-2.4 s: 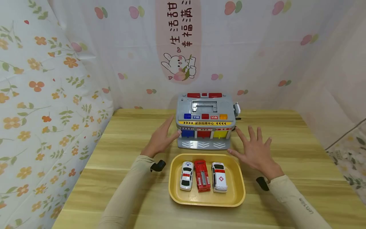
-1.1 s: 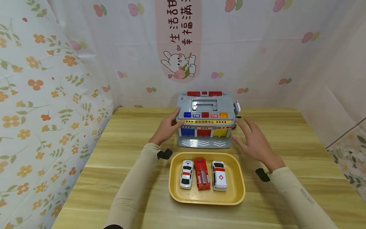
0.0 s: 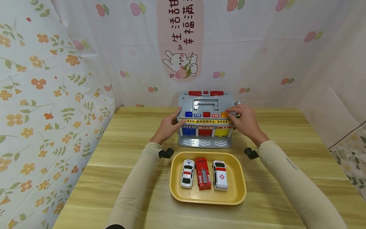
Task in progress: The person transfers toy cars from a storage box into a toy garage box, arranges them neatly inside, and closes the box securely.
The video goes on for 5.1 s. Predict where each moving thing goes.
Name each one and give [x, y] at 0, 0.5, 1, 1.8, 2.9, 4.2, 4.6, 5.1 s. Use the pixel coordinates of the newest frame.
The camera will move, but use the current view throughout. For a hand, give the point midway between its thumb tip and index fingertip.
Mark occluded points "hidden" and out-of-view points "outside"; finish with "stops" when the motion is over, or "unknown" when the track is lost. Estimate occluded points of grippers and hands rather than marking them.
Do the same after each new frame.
right hand: [229, 113] [227, 114] [228, 114] [228, 114] [230, 112] [227, 135] [224, 147] [223, 158]

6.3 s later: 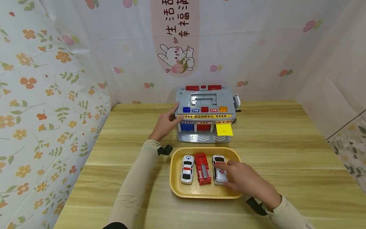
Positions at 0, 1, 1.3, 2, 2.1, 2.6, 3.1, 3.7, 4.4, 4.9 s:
white toy ambulance: [220, 170] [219, 170] [219, 170] [222, 162] [224, 159] [232, 151] [232, 150] [231, 149] [231, 145] [236, 140]
right hand: [221, 179] [219, 176] [219, 178] [222, 171] [224, 168] [232, 159] [228, 149] [236, 144] [235, 137] [239, 134]

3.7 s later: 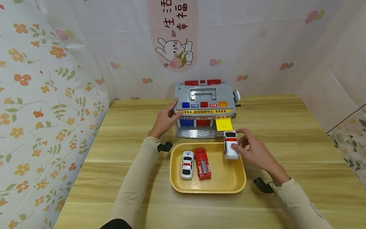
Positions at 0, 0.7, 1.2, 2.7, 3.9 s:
white toy ambulance: [231, 145] [231, 141] [236, 136] hidden hidden
right hand: [236, 139] [235, 133] [239, 129] [226, 130] [226, 133]

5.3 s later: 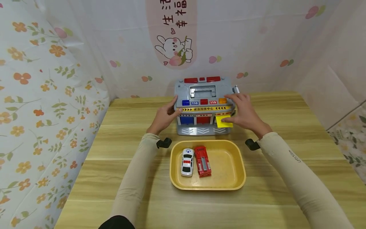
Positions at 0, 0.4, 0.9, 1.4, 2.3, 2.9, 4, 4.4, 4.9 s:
yellow toy garage door: [224, 122] [222, 124] [220, 121] [219, 120] stops
right hand: [226, 109] [225, 111] [223, 109] [223, 107] [223, 108] [208, 109] [207, 108] [207, 108] [207, 121]

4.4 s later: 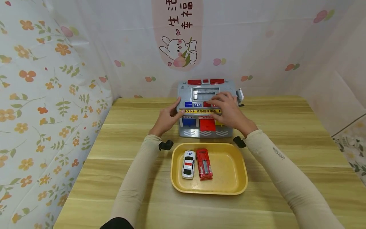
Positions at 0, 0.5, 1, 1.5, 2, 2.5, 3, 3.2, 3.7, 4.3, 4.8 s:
red toy fire truck: [204, 164] [204, 164] [204, 164] [204, 164] [204, 164] [204, 163] [205, 161] [208, 156] [211, 146] stops
right hand: [211, 110] [211, 124] [210, 148] [206, 161] [204, 166] [205, 168] [207, 166] [210, 163] [212, 151] [213, 148] [212, 148]

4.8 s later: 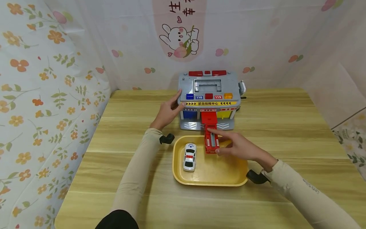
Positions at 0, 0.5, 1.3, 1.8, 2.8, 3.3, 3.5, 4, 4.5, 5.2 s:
red toy fire truck: [212, 139] [213, 138] [232, 128] [224, 126] [215, 127] [215, 127] [210, 127] [208, 127] [206, 127] hidden
right hand: [214, 142] [219, 136] [239, 126] [229, 125] [220, 123] [220, 122] [216, 122] [214, 120] [212, 124] [216, 123]

